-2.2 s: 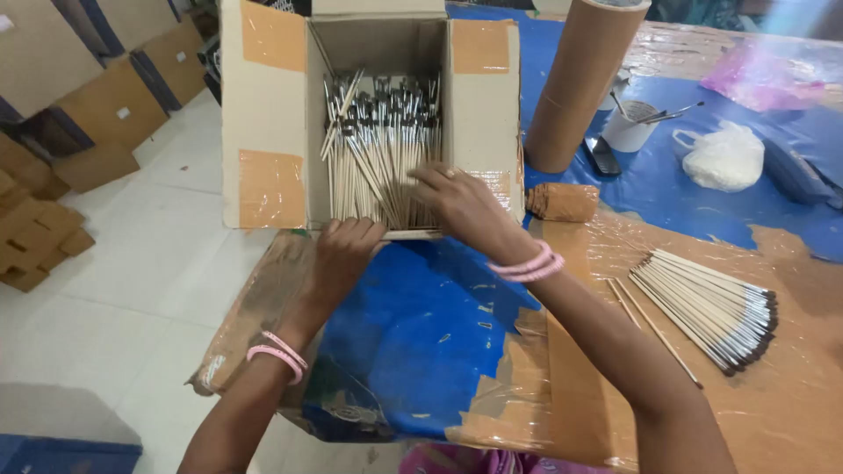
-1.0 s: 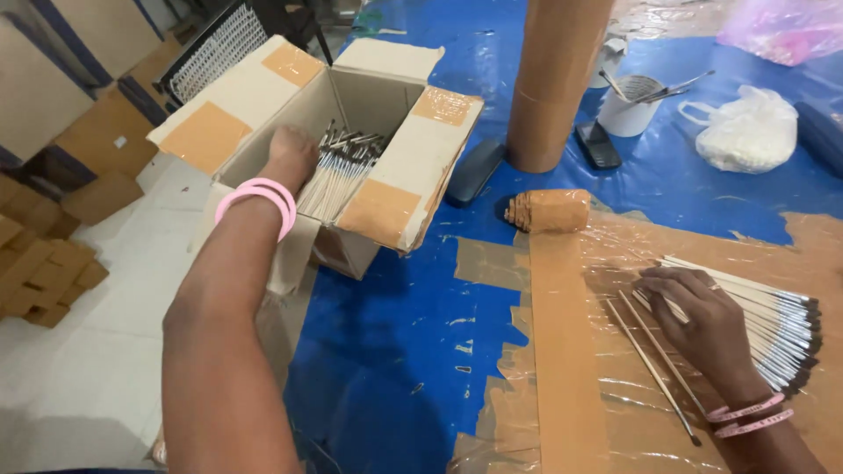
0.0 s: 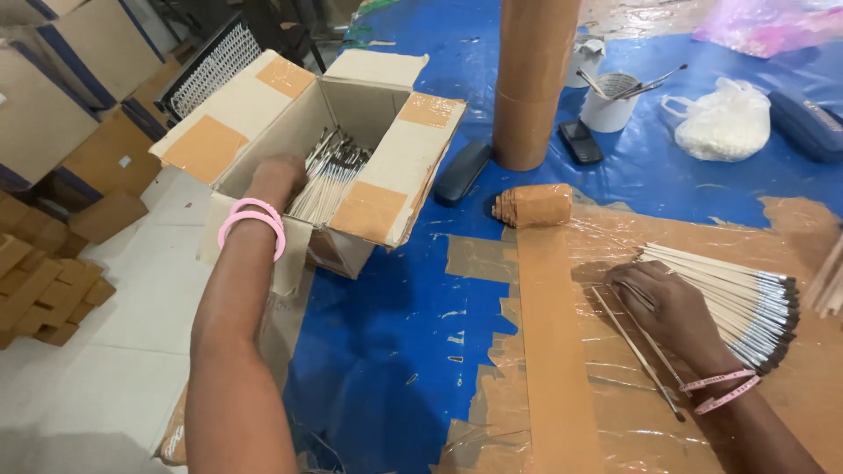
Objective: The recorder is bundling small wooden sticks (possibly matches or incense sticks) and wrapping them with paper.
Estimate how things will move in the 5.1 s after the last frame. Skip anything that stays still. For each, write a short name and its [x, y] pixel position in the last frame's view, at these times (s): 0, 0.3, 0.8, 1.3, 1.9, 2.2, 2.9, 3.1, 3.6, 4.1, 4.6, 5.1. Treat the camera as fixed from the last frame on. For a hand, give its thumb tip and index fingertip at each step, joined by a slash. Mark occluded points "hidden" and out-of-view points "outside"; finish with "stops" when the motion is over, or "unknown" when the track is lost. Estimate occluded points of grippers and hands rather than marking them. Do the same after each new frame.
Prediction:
thick bundle of wooden paintbrushes: [327, 184] [327, 184] [327, 184] [327, 184] [327, 184] [331, 167] [342, 161] [348, 147] [273, 106] [436, 305] [640, 320] [668, 334]
fan-shaped bunch of paintbrushes: [731, 303] [731, 303] [731, 303] [731, 303] [731, 303] [731, 299] [751, 302] stops
single wooden paintbrush: [637, 353] [637, 353] [637, 353] [637, 353] [644, 351] [692, 342] hidden hidden hidden hidden hidden hidden
left hand: [298, 173]/[295, 173] [292, 171]/[291, 169] [318, 159]/[298, 156] [315, 175]/[316, 165] [313, 206]/[320, 199] [339, 193]/[329, 186] [355, 172]/[347, 162] [361, 167]/[343, 145] [305, 75]/[259, 46] [477, 312]/[470, 294] [569, 312]/[573, 338] [654, 377]/[663, 333]
right hand: [620, 292]/[612, 276] [621, 294]/[615, 277] [624, 300]/[617, 281] [625, 296]/[620, 279] [614, 301]/[613, 271] [650, 314]/[664, 255] [617, 321]/[626, 261] [618, 317]/[625, 267] [613, 316]/[610, 283] [609, 317]/[599, 295] [597, 342]/[596, 304] [635, 321]/[655, 307]

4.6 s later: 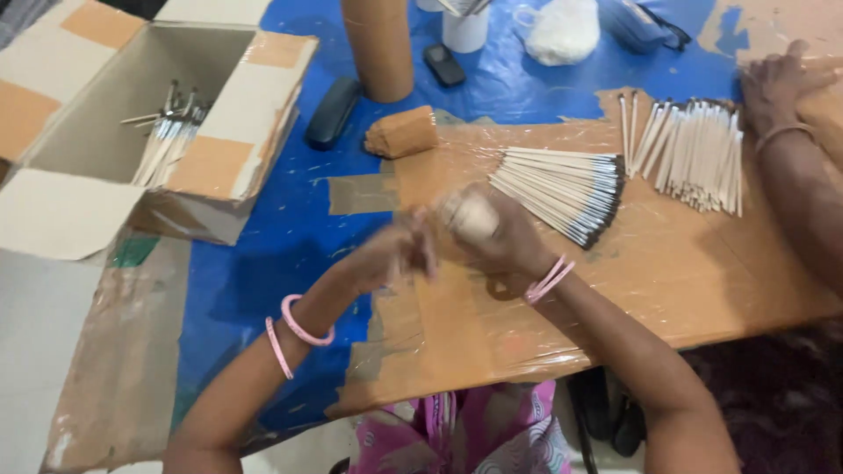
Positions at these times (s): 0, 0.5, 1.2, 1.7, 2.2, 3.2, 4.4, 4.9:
thick bundle of wooden paintbrushes: [477, 224] [503, 232] [493, 225] [490, 225] [487, 225] [500, 221] stops
single wooden paintbrush: hidden hidden [453, 198] [428, 188] hidden hidden hidden hidden
single wooden paintbrush: hidden hidden hidden [434, 226] [402, 242] hidden hidden hidden
left hand: [429, 233]/[439, 256] [507, 275]/[514, 238] [466, 218]/[463, 173] [420, 185]/[429, 177] [45, 123]/[26, 124] [188, 97]/[173, 88] [482, 226]/[495, 174] [405, 173]/[406, 171]
right hand: [453, 253]/[445, 219] [469, 224]/[483, 209] [470, 210]/[469, 194] [461, 209]/[465, 200] [464, 214]/[466, 204] [478, 213]/[484, 199] [487, 210]/[486, 195] [485, 209]/[487, 196]

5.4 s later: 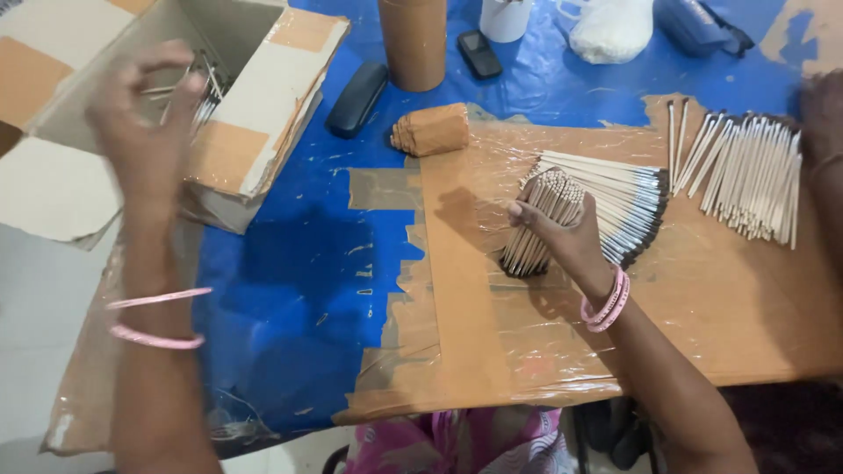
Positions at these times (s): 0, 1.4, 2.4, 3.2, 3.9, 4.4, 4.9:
thick bundle of wooden paintbrushes: [543, 221] [460, 277] [495, 357] [418, 146] [424, 329] [421, 317] [401, 341]
roll of brown tape: [431, 129] [405, 123] [397, 127] [401, 124] [405, 118] stops
left hand: [195, 81]/[183, 60] [432, 146]/[427, 95] [424, 149]/[418, 99] [428, 143]/[419, 95] [430, 146]/[422, 96] [430, 140]/[424, 87] [430, 139]/[425, 87]
right hand: [520, 210]/[519, 199] [463, 235]/[458, 245] [485, 349]/[485, 341] [404, 110]/[412, 109] [405, 364]/[393, 328] [415, 281]/[419, 270] [389, 387]/[378, 355]

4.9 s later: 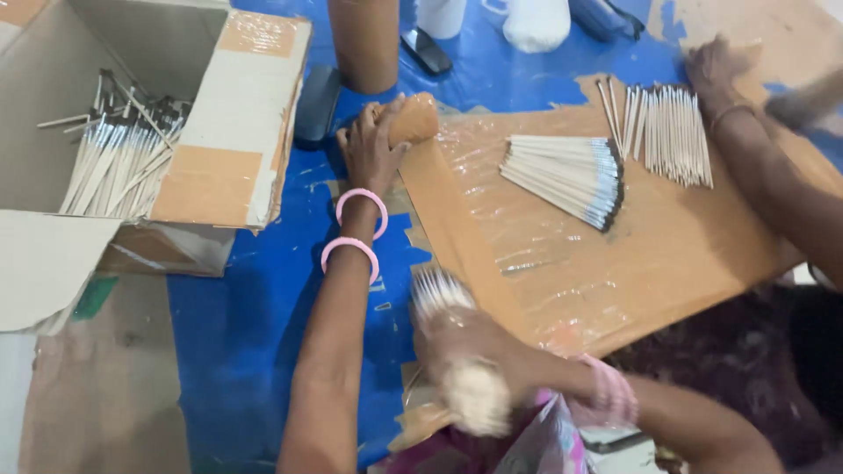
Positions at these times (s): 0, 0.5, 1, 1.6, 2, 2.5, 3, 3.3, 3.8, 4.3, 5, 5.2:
thick bundle of wooden paintbrushes: [458, 349] [612, 282] [560, 338] [486, 277] [567, 315] [434, 158] [563, 314] [430, 149] [615, 396] [575, 298] [424, 165] [431, 150]
right hand: [463, 398]/[437, 370] [539, 272]/[558, 264] [553, 338]/[568, 326] [470, 246]/[477, 242] [560, 299]/[570, 276] [418, 122]/[430, 125] [551, 290]/[558, 276] [412, 117]/[421, 115] [578, 415]/[586, 402] [548, 309]/[556, 297] [406, 127]/[413, 112] [423, 119]/[430, 110]

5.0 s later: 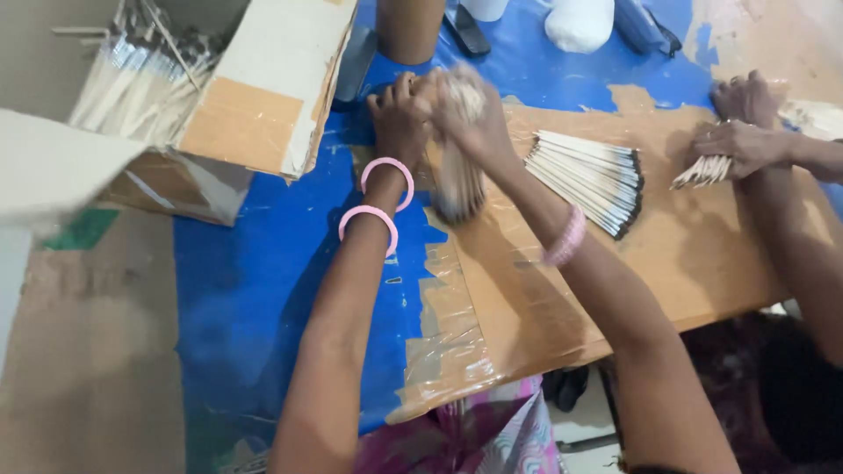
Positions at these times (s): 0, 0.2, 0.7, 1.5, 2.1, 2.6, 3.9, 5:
thick bundle of wooden paintbrushes: [458, 142] [469, 128] [581, 330] [541, 390] [445, 101] [629, 394] [514, 205] [305, 208]
right hand: [448, 99]/[458, 85] [467, 94]/[475, 85] [584, 315]/[583, 304] [510, 425]/[527, 415] [430, 95]/[441, 74] [586, 401]/[587, 364] [509, 178]/[515, 174] [520, 147]/[519, 144]

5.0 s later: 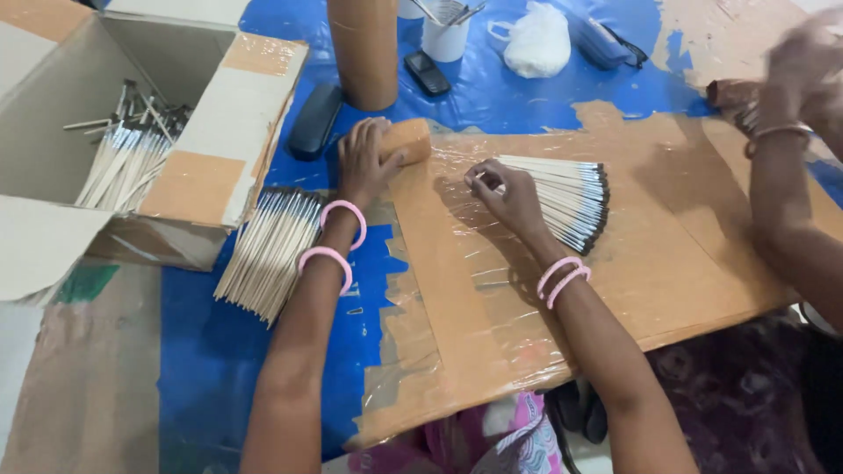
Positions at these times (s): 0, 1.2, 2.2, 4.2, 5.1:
roll of brown tape: [398, 142] [479, 308] [498, 325] [422, 145] [421, 150]
fan-shaped bunch of paintbrushes: [558, 200] [558, 200] [558, 200] [558, 200] [578, 206]
single wooden paintbrush: hidden [375, 289] [384, 287] [317, 298] [317, 298]
left hand: [405, 158]/[388, 125] [495, 337]/[476, 279] [396, 318]/[369, 306] [429, 165]/[424, 121] [424, 166]/[420, 124]
right hand: [472, 176]/[473, 174] [479, 372]/[486, 358] [479, 389]/[470, 378] unknown

